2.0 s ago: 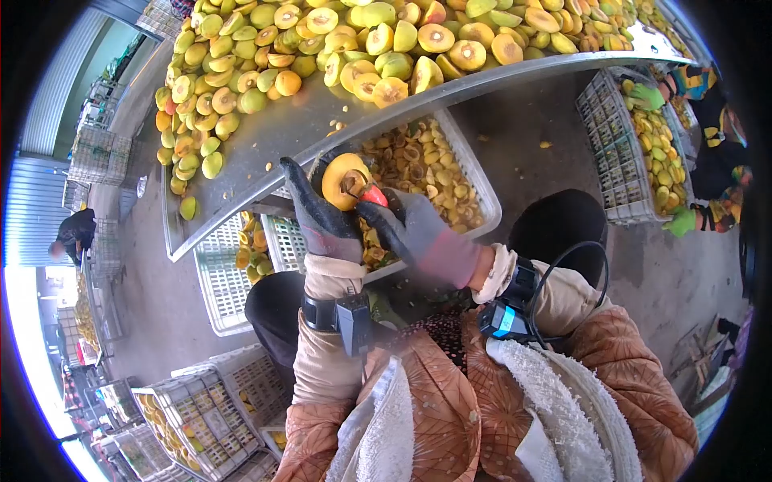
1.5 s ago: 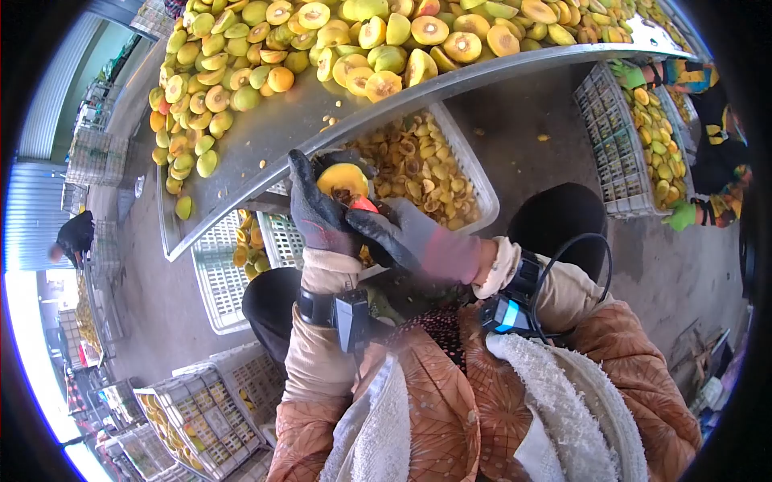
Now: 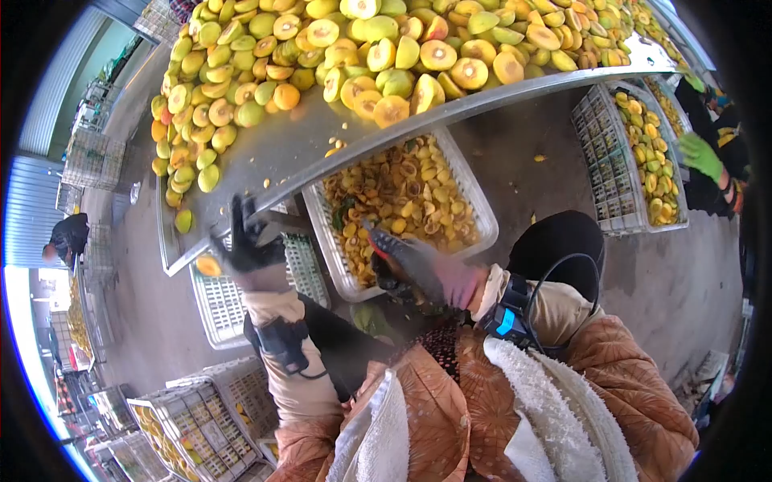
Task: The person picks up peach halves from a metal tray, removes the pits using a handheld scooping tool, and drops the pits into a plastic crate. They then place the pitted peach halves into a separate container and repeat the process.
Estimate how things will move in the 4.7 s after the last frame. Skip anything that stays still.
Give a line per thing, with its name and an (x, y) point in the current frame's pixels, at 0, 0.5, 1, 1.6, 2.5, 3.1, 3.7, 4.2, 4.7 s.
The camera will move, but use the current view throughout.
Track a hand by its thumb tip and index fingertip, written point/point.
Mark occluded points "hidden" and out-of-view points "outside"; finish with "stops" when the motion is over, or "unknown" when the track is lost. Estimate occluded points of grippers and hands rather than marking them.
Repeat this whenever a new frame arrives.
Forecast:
red-handled pitting scoop: (381, 251) (400, 200) (379, 216) (376, 234) (371, 246) (391, 196) (374, 227) (376, 255) (371, 264)
yellow peach half: (357, 92) (351, 91) (341, 197) (356, 209) (242, 244) hidden hidden hidden hidden
yellow peach half: (368, 104) (368, 104) (368, 104) (368, 104) (368, 104) (353, 116) (347, 214) (358, 221) (358, 233)
left hand: (220, 224)/(242, 192) (347, 91)/(335, 86) (298, 175)/(332, 167) (299, 196)/(327, 184) (227, 257)/(247, 205) (362, 115)/(344, 102) (302, 191)/(341, 182) (325, 191)/(346, 193) (317, 203)/(347, 213)
right hand: (379, 232)/(379, 267) (395, 199)/(399, 244) (369, 232)/(373, 239) (370, 273)/(368, 248) (379, 234)/(376, 275) (390, 203)/(381, 236) (360, 239)/(361, 249) (383, 245)/(373, 258) (373, 245)/(378, 274)

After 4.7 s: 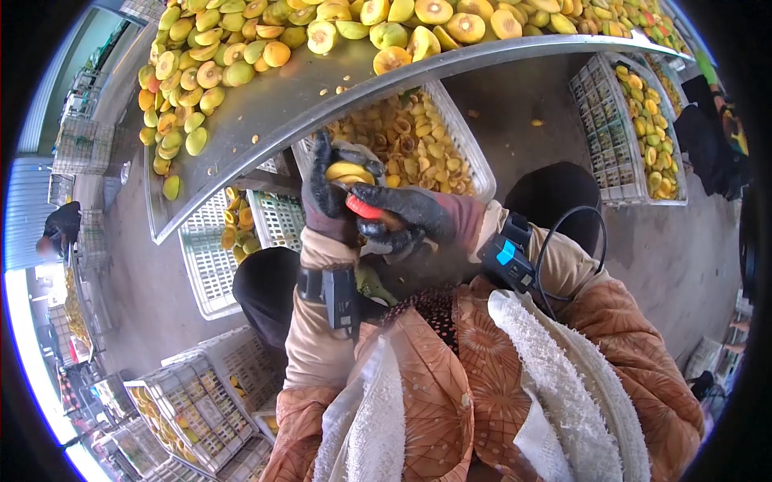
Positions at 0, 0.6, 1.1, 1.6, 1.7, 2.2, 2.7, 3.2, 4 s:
red-handled pitting scoop: (363, 207) (381, 160) (379, 145) (366, 166) (367, 171) (365, 198) (379, 149) (361, 200) (381, 154)
yellow peach half: (391, 60) (393, 55) (320, 115) (334, 155) (339, 155) (351, 163) (302, 163) (340, 165) hidden
left hand: (305, 144)/(337, 154) (382, 59)/(362, 52) (307, 112)/(327, 96) (281, 137)/(320, 127) (282, 140)/(326, 133) (306, 138)/(345, 138) (236, 168)/(292, 137) (286, 145)/(323, 134) (282, 54)/(274, 36)
right hand: (365, 186)/(370, 219) (372, 163)/(375, 203) (371, 156)/(371, 162) (353, 178)/(357, 181) (352, 181)/(354, 185) (365, 180)/(360, 211) (364, 162)/(380, 171) (354, 175)/(350, 206) (373, 165)/(400, 173)

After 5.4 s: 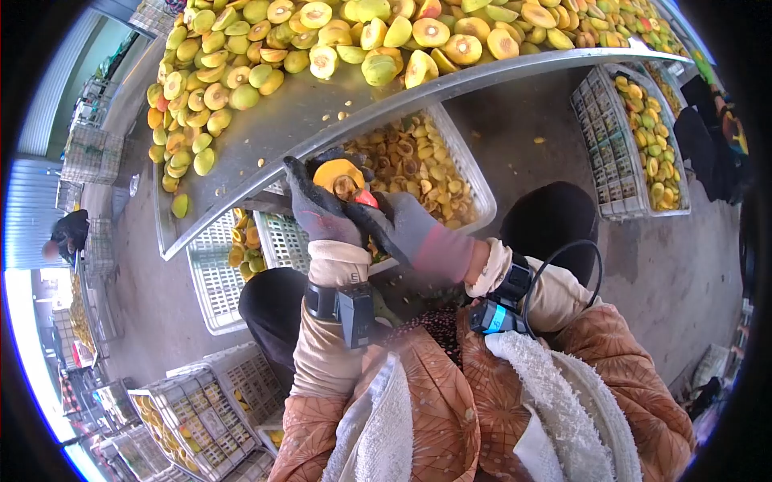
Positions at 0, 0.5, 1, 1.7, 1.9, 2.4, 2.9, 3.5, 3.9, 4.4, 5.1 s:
red-handled pitting scoop: (364, 199) (364, 204) (358, 248) (377, 174) (380, 203) (370, 185) (372, 190) (368, 205) (370, 222) (379, 183) (393, 163)
orange peach half: (339, 178) (341, 186) (316, 201) hidden hidden hidden hidden hidden hidden hidden hidden
yellow-green peach half: (245, 96) (245, 96) (245, 96) (246, 92) (252, 106) (330, 171) (346, 174) (352, 186) (358, 184) (203, 233) hidden
yellow peach half: (322, 61) (322, 61) (322, 61) (322, 61) (322, 61) (322, 61) (322, 61) (322, 61) (322, 61) (322, 61) (308, 107)
left hand: (288, 164)/(323, 150) (283, 173)/(318, 162) (287, 162)/(315, 176) (253, 100)/(243, 83) (258, 107)/(250, 101) (308, 161)/(319, 147) (300, 163)/(328, 150) (308, 161)/(339, 159) (319, 158)/(353, 154) (229, 126)/(213, 126) (311, 108)/(315, 100)
right hand: (357, 213)/(352, 213) (361, 220)/(358, 216) (362, 227)/(355, 254) (375, 187)/(389, 180) (384, 211)/(397, 207) (363, 200)/(370, 202) (360, 200)/(355, 203) (363, 225)/(357, 222) (375, 199)/(386, 241) (368, 187)/(378, 211) (382, 176)/(387, 184)

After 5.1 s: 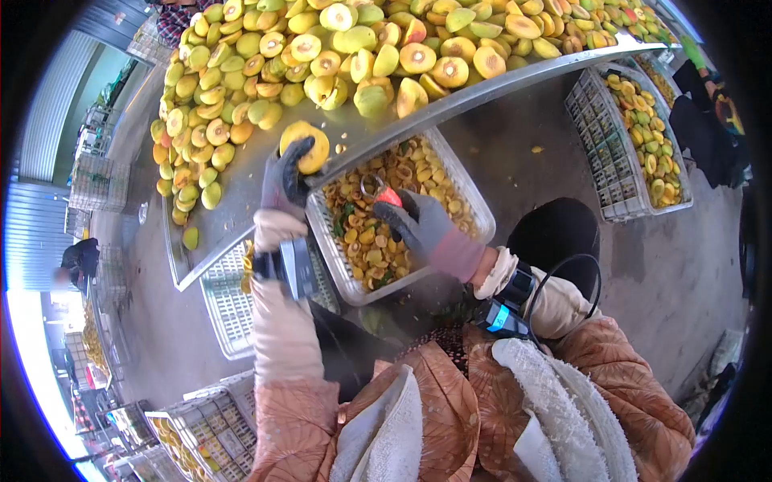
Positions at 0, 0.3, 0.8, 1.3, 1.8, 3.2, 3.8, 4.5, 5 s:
red-handled pitting scoop: (387, 198) (372, 226) (373, 233) (372, 265) (372, 224) (354, 250) (386, 222) (372, 207) (361, 231)
yellow peach half: (304, 147) (340, 216) (354, 219) (350, 234) (268, 237) (328, 239) hidden hidden hidden
yellow-green peach half: hidden (310, 107) (310, 107) (310, 107) (310, 107) (310, 107) (310, 107) (304, 168) (332, 218)
left hand: (307, 148)/(311, 139) (293, 205)/(327, 188) (304, 200)/(328, 188) (300, 216)/(334, 201) (253, 233)/(257, 216) (266, 237)/(321, 219) (244, 178)/(227, 169) (270, 160)/(306, 142) (278, 211)/(315, 190)
right hand: (377, 212)/(384, 217) (363, 242)/(371, 241) (364, 242)/(370, 250) (372, 252)/(368, 264) (364, 229)/(373, 245) (351, 266)/(357, 264) (384, 232)/(407, 228) (368, 217)/(372, 230) (352, 249)/(356, 239)

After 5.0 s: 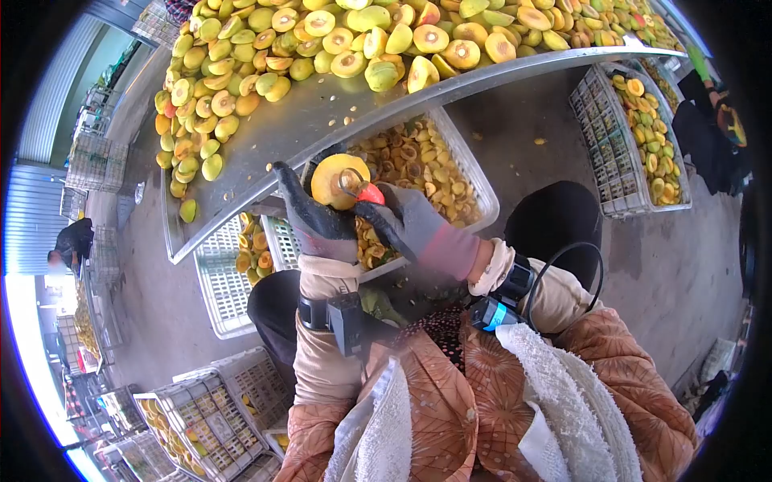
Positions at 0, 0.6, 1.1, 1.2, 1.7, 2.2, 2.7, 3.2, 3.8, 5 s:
red-handled pitting scoop: (370, 194) (381, 195) (385, 241) (375, 239) (414, 221) (399, 184) (382, 186) (369, 201) (379, 201) (365, 227)
yellow-green peach half: (340, 181) (365, 179) (370, 202) (360, 206) (225, 255) hidden hidden hidden hidden hidden
yellow-green peach half: (349, 64) (349, 64) (349, 64) (349, 64) (349, 64) (349, 59) (323, 155) (336, 191) (354, 188) (352, 215)
left hand: (286, 169)/(325, 152) (327, 166)/(352, 156) (329, 177)/(367, 175) (316, 179)/(360, 172) (230, 198)/(253, 169) (352, 64)/(337, 64) (326, 158)/(315, 135) (357, 194)/(322, 165) (310, 183)/(339, 169) (314, 169)/(347, 196)
right hand: (361, 210)/(364, 204) (377, 217)/(373, 224) (379, 227)/(379, 256) (374, 231)/(371, 259) (408, 229)/(426, 228) (396, 198)/(416, 195) (378, 200)/(387, 194) (361, 216)/(370, 213) (365, 214)/(369, 227) (360, 246)/(353, 244)

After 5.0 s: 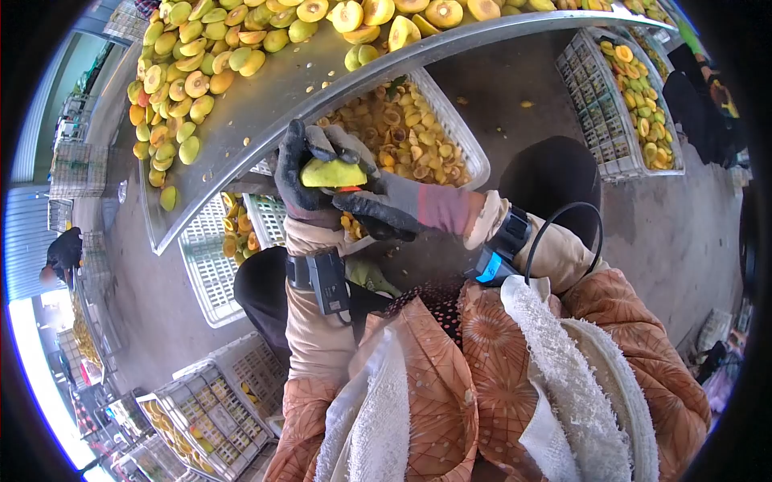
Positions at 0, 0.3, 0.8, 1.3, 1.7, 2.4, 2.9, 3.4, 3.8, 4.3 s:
red-handled pitting scoop: (349, 189) (352, 220) (381, 171) (381, 131) (353, 153) (360, 163) (358, 184) (365, 158) (381, 130) (361, 147)
yellow-green peach half: (333, 174) (298, 182) hidden hidden hidden hidden hidden hidden hidden hidden
yellow peach half: (346, 16) (346, 16) (347, 11) (310, 60) (315, 138) (336, 141) (329, 147) hidden hidden hidden
yellow-green peach half: (361, 57) (361, 57) (361, 57) (361, 57) (361, 57) (361, 57) (361, 57) (361, 57) (319, 47) (329, 134)
left hand: (290, 129)/(326, 154) (257, 151)/(289, 158) (340, 22)/(322, 16) (304, 63)/(314, 56) (268, 124)/(304, 109) (291, 117)/(308, 123) (269, 132)/(281, 122) (333, 55)/(312, 48) (293, 40)/(322, 35) (280, 119)/(318, 107)
right hand: (345, 209)/(337, 209) (352, 230)/(355, 223) (383, 186)/(401, 179) (376, 149)/(389, 142) (346, 169)/(357, 163) (349, 175)/(359, 186) (364, 151)/(371, 205) (361, 172)/(380, 180) (371, 142)/(380, 150) (354, 159)/(359, 158)

